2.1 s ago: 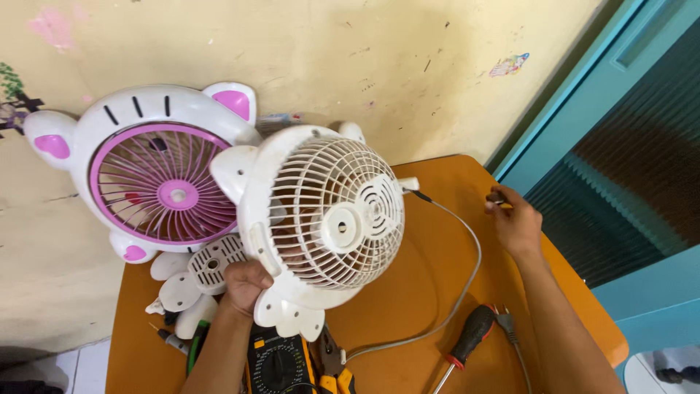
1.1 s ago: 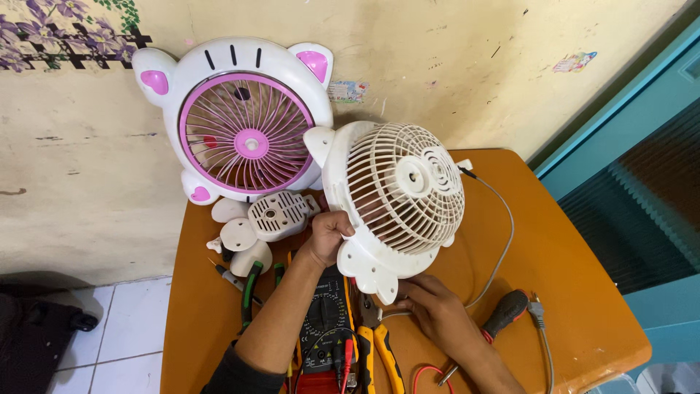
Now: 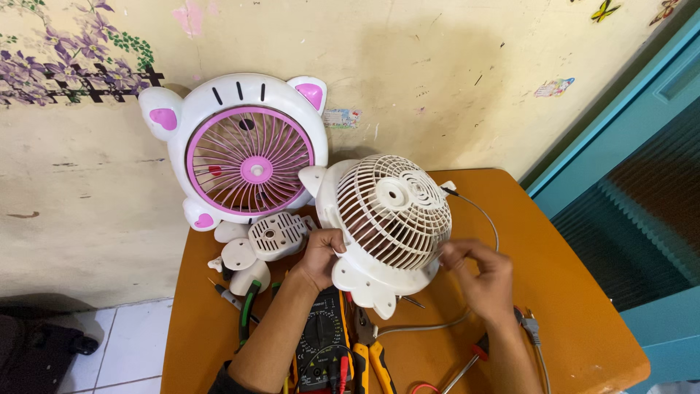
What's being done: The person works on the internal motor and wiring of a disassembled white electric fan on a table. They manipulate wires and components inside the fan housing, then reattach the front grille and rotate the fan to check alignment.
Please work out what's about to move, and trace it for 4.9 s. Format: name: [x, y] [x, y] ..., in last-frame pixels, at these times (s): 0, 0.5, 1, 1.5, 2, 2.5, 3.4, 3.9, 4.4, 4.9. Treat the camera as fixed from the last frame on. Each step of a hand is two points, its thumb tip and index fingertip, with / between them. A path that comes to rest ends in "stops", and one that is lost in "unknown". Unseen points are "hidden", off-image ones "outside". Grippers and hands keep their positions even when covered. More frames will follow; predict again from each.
white fan housing with domed grille: [383, 222] [379, 221] [384, 220] [392, 223] [396, 233] [398, 225] stops
small white plastic knob: [215, 264] [215, 264] [215, 264] [215, 264] [215, 264] [215, 264] [199, 258] hidden hidden hidden
small dark metal fan switch: hidden [463, 239] [467, 245] [469, 245] [455, 247] [432, 269] [384, 312] [390, 279] [342, 255] [349, 260]
left hand: [341, 245]/[363, 234] [342, 242]/[361, 235] [354, 240]/[368, 236] [374, 247]/[358, 231] [352, 271]/[347, 270] [258, 292]/[257, 283] [204, 265]/[192, 252] [400, 292]/[403, 262] [356, 252]/[341, 251] [359, 246]/[347, 249]
right hand: [446, 252]/[444, 248] [449, 233]/[450, 225] [452, 235]/[452, 228] [455, 235]/[456, 228] [437, 243]/[446, 231] [397, 252]/[399, 241] [352, 304]/[354, 293] [402, 278]/[400, 263] [425, 227]/[423, 215] [434, 227]/[428, 208]

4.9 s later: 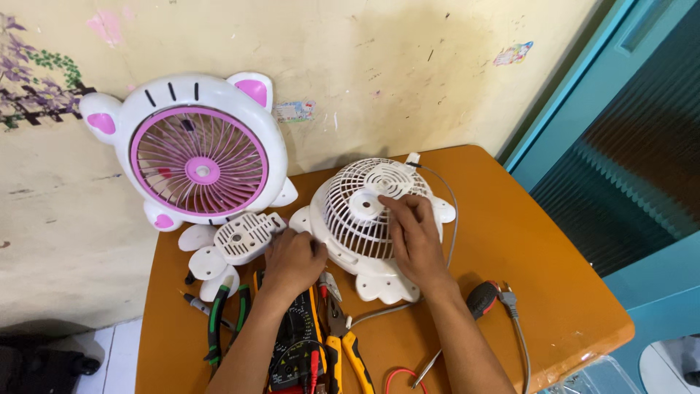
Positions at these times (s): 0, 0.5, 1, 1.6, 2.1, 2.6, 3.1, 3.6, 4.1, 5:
white fan housing with domed grille: [373, 214] [373, 214] [383, 213] [386, 202] [380, 202] [370, 204] [354, 209] [350, 210] [353, 216] [361, 221]
small white plastic knob: hidden hidden hidden hidden hidden hidden hidden hidden [417, 204] [396, 177]
left hand: [325, 245]/[314, 249] [333, 274]/[330, 262] [328, 277]/[331, 265] [337, 260]/[332, 246] [350, 229]/[340, 205] [340, 214]/[351, 211] [344, 185]/[355, 179] [333, 195]/[342, 188] [331, 200]/[339, 194] [335, 202]/[340, 192]
right hand: [395, 220]/[386, 200] [398, 248]/[389, 241] [349, 270]/[356, 263] [354, 265]/[363, 250] [356, 266]/[364, 251] [348, 273]/[356, 261] [339, 281]/[348, 270] [342, 281]/[350, 268] [419, 210]/[402, 204] [396, 176]/[393, 170]

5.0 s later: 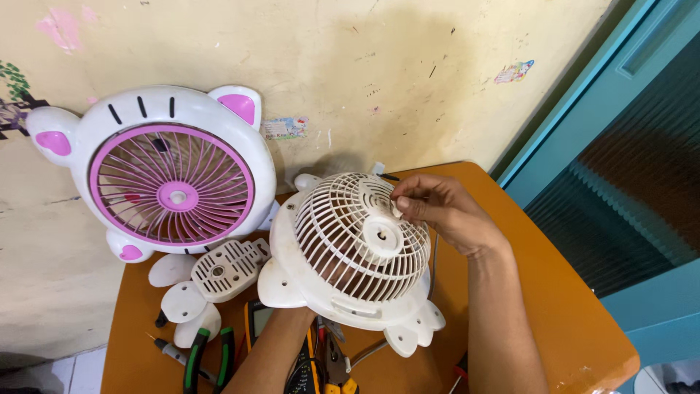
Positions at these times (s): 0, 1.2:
small white plastic knob: [396, 208] [388, 222]
left hand: [326, 232]/[330, 219] [337, 246]/[338, 219]

